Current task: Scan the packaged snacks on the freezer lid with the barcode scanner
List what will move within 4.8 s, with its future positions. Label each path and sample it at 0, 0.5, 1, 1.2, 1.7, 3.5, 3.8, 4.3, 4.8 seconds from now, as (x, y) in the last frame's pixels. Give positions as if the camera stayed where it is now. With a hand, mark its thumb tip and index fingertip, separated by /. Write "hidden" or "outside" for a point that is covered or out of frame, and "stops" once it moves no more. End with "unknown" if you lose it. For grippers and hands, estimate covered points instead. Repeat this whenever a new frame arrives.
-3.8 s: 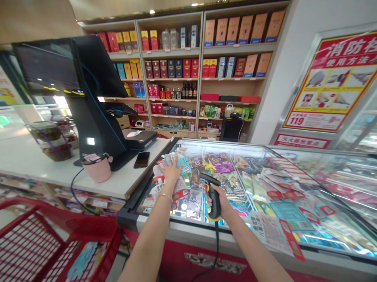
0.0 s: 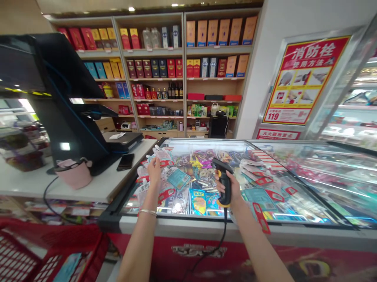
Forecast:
black and yellow barcode scanner: (225, 182) (204, 184) (203, 186) (207, 185) (269, 181) (271, 194) (271, 194) (216, 174) (192, 184)
red and white spouted pouch: (163, 157) (155, 169) (154, 169) (155, 170) (157, 169) (157, 169) (157, 169) hidden hidden
red and white spouted pouch: hidden hidden hidden hidden hidden (227, 161) (227, 161) (170, 154) (155, 168)
left hand: (157, 159)/(161, 159) (165, 173)/(162, 165) (166, 172)/(162, 165) (166, 170)/(162, 165) (212, 164)/(208, 157) (218, 156)/(217, 160) (219, 157)/(217, 161) (162, 152)/(162, 152) (162, 164)/(158, 159)
right hand: (225, 172)/(219, 172) (203, 175)/(198, 176) (202, 176)/(196, 177) (207, 175)/(201, 176) (271, 172)/(263, 170) (264, 182)/(258, 185) (263, 182)/(257, 185) (215, 164)/(209, 166) (191, 174)/(186, 177)

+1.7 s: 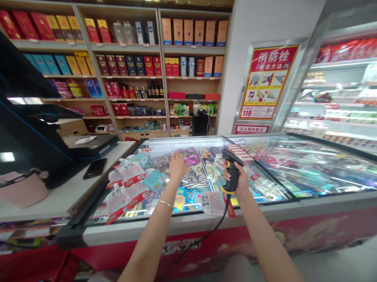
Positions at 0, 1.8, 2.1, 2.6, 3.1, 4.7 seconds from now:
black and yellow barcode scanner: (233, 171) (235, 183) (234, 183) (187, 170) (167, 183) (253, 181)
red and white spouted pouch: hidden (200, 157) (200, 157) (143, 155) (127, 171) (131, 174)
left hand: (187, 161)/(184, 155) (193, 153)/(193, 157) (193, 154)/(193, 157) (135, 154)/(136, 154) (136, 167)/(133, 162) (220, 169)/(218, 170)
right hand: (234, 163)/(228, 162) (229, 172)/(225, 176) (228, 173)/(224, 176) (186, 161)/(182, 163) (166, 173)/(161, 177) (254, 173)/(248, 174)

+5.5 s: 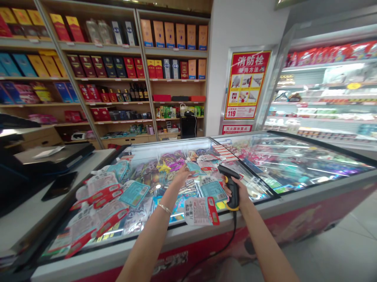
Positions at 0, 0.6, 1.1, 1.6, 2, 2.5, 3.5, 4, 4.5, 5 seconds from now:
black and yellow barcode scanner: (232, 186) (230, 189) (230, 188) (192, 180) (153, 186) (149, 196) (214, 174) (235, 182) (234, 183) (232, 187)
teal spouted pouch: (194, 167) (197, 163) (196, 161) (146, 171) (99, 180) (100, 184) (96, 185) stops
left hand: (196, 171)/(191, 162) (196, 168)/(190, 155) (195, 167)/(189, 154) unknown
right hand: (231, 178)/(225, 179) (227, 179)/(222, 181) (227, 179)/(221, 179) (193, 171)/(188, 170) (152, 177)/(147, 179) (147, 185)/(143, 188) (215, 166)/(210, 165) (235, 174)/(230, 174) (234, 175)/(229, 175) (230, 177)/(225, 178)

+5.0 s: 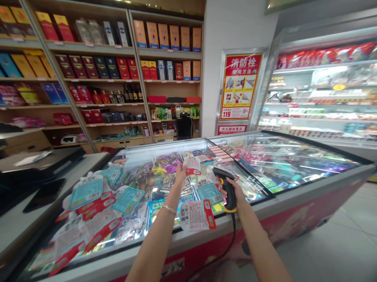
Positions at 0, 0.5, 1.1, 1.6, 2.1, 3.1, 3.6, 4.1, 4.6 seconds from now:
black and yellow barcode scanner: (228, 189) (226, 191) (178, 188) (149, 201) (158, 201) (230, 190) (228, 191) (234, 193) (223, 188)
red and white spouted pouch: (191, 164) (157, 169) (96, 176) (81, 199) (84, 199) outside hidden hidden hidden
red and white spouted pouch: (197, 215) (197, 215) (197, 215) (197, 215) (197, 215) (197, 215) (197, 215) (199, 216) (183, 184)
right hand: (226, 179)/(221, 180) (223, 180)/(219, 183) (172, 178)/(171, 179) (139, 194)/(141, 195) (147, 195)/(151, 197) (221, 183)/(223, 184) (220, 184)/(220, 184) (224, 186)/(226, 187) (213, 181)/(215, 182)

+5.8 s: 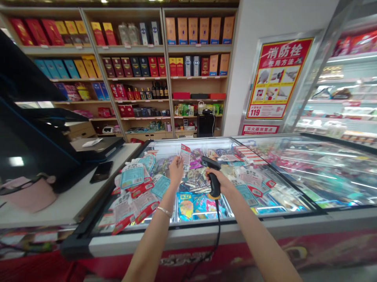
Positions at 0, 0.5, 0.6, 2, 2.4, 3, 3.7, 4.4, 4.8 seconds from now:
black and yellow barcode scanner: (213, 177) (184, 180) (193, 181) (279, 192) (278, 194) (255, 193) (242, 186) (190, 186) (191, 186)
red and white spouted pouch: (184, 159) (156, 168) (160, 170) (161, 171) (161, 171) (161, 171) (161, 171) hidden hidden
teal spouted pouch: (246, 195) (246, 195) (246, 195) (246, 195) (244, 198) (202, 162) (190, 163) (158, 172) (159, 172)
left hand: (182, 159)/(181, 164) (154, 169)/(157, 164) (156, 173)/(160, 172) (239, 193)/(222, 179) (242, 195)/(233, 184) (196, 157)/(196, 153) (182, 156)/(182, 152) (150, 170)/(157, 168) (156, 170)/(159, 168)
right hand: (205, 170)/(207, 171) (178, 173)/(180, 174) unknown

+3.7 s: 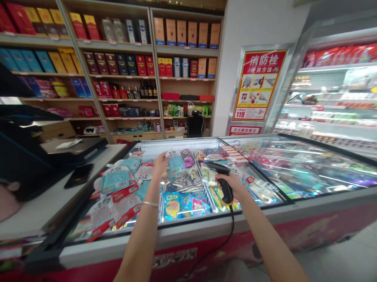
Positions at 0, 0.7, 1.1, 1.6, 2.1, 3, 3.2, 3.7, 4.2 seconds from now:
black and yellow barcode scanner: (223, 183) (175, 185) (176, 186) (229, 178) (262, 192) (261, 191) (244, 186) (192, 179) (191, 185)
teal spouted pouch: (176, 163) (143, 173) (144, 173) (149, 175) (149, 175) (149, 175) (149, 175) hidden hidden
red and white spouted pouch: (232, 178) (232, 178) (232, 178) (232, 178) (232, 178) (203, 168) (195, 165) (158, 161) (161, 162)
left hand: (168, 157)/(168, 152) (135, 172)/(142, 170) (141, 171)/(144, 169) (182, 163)/(183, 161) (225, 176)/(220, 178) unknown
right hand: (214, 176)/(217, 177) (170, 179)/(172, 180) (170, 179)/(172, 181) (222, 172)/(224, 173) (256, 183)/(258, 183) (254, 183)/(256, 183) (237, 177)/(237, 177) (185, 172)/(186, 174) (183, 178)/(184, 180)

